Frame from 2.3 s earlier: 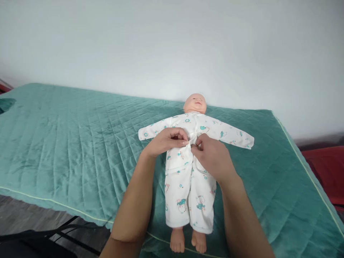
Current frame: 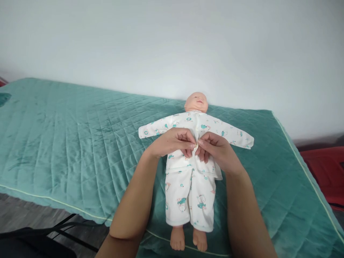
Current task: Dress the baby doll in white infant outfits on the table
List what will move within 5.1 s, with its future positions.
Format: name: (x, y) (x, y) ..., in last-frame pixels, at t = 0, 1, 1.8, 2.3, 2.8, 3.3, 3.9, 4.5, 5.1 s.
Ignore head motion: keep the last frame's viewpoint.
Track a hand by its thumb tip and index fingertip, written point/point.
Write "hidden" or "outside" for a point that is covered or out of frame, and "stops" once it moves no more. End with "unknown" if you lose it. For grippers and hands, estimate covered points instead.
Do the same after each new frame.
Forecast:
left hand: (198, 146)/(194, 146) (193, 149)/(196, 148) (192, 149)/(193, 141) (195, 154)/(193, 148) (196, 145)/(194, 146) (188, 137)/(190, 138) (175, 120)/(174, 118) (176, 118)/(173, 126) (196, 141)/(186, 135)
right hand: (198, 140)/(200, 148) (198, 138)/(201, 147) (197, 140)/(200, 146) (195, 146)/(196, 145) (200, 142)/(199, 142) (209, 140)/(213, 136) (213, 136)/(215, 135) (211, 137)/(214, 135) (197, 142)/(201, 138)

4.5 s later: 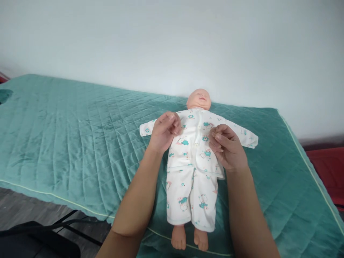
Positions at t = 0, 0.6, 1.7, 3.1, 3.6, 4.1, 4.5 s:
left hand: (179, 116)/(175, 124) (199, 139)/(188, 133) (195, 147)/(178, 136) (196, 146)/(182, 137) (196, 148)/(179, 138) (196, 148)/(182, 138) (196, 142)/(184, 134)
right hand: (215, 135)/(218, 134) (200, 140)/(203, 137) (193, 150)/(204, 145) (195, 147)/(204, 146) (191, 147)/(204, 147) (197, 146)/(203, 146) (198, 145)/(201, 146)

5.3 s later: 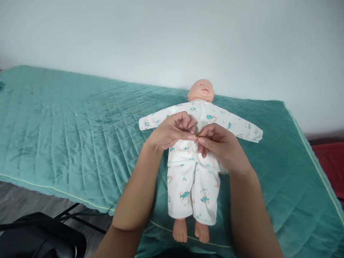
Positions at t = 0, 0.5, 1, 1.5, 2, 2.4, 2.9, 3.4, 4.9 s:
left hand: (196, 139)/(183, 128) (193, 148)/(182, 132) (195, 155)/(186, 139) (196, 155)/(187, 139) (196, 154)/(187, 137) (195, 153)/(187, 138) (195, 153)/(185, 136) (197, 154)/(188, 137) (197, 154)/(188, 139)
right hand: (199, 138)/(201, 138) (196, 147)/(204, 143) (193, 157)/(203, 148) (195, 154)/(204, 147) (194, 151)/(203, 148) (194, 150)/(204, 148) (195, 153)/(202, 149) (199, 152)/(204, 149) (196, 152)/(204, 149)

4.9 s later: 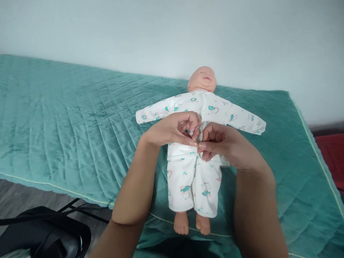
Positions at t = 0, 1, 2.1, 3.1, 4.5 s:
white baby outfit with teal print: (198, 136) (203, 121) (198, 132) (200, 147) (201, 149)
left hand: (198, 147)/(188, 132) (237, 149)/(242, 135) (135, 117)/(140, 106) (173, 208)/(176, 203) (196, 210)/(199, 204)
right hand: (197, 146)/(206, 142) (223, 136)/(210, 144) (252, 131)/(261, 121) (193, 212)/(189, 200) (219, 227)/(217, 221)

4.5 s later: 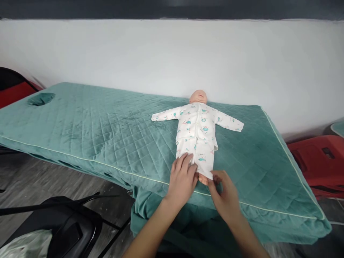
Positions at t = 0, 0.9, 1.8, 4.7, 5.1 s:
white baby outfit with teal print: (197, 131) (196, 129) (199, 124) stops
crumpled off-white garment with faint print: hidden hidden hidden (256, 152) (268, 153)
left hand: (195, 172)/(197, 168) (178, 125)/(178, 126) (184, 115)/(185, 118) (193, 124)/(194, 117) (200, 100)/(201, 98)
right hand: (210, 179)/(208, 176) (220, 130)/(220, 133) unknown

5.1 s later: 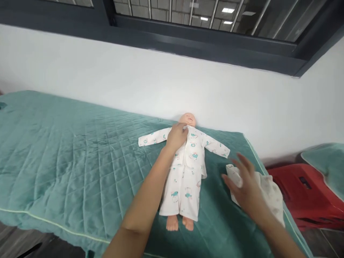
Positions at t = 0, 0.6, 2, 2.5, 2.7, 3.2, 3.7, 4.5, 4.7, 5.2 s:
left hand: (187, 130)/(188, 126) (185, 132)/(188, 129) (185, 132)/(189, 128) (185, 133)/(191, 129) (186, 133)/(190, 132) (184, 138)/(187, 139) (186, 136)/(189, 136) (187, 140)/(189, 139) (188, 140)/(189, 140) (185, 142)/(188, 140)
right hand: (226, 175)/(230, 159) (190, 134)/(189, 130) (188, 135)/(187, 131) (189, 134)/(191, 129) (192, 134)/(193, 131) (192, 146)/(190, 142) (191, 144)/(189, 140) (191, 145)/(189, 140) (191, 145)/(191, 139) (193, 145)/(193, 142)

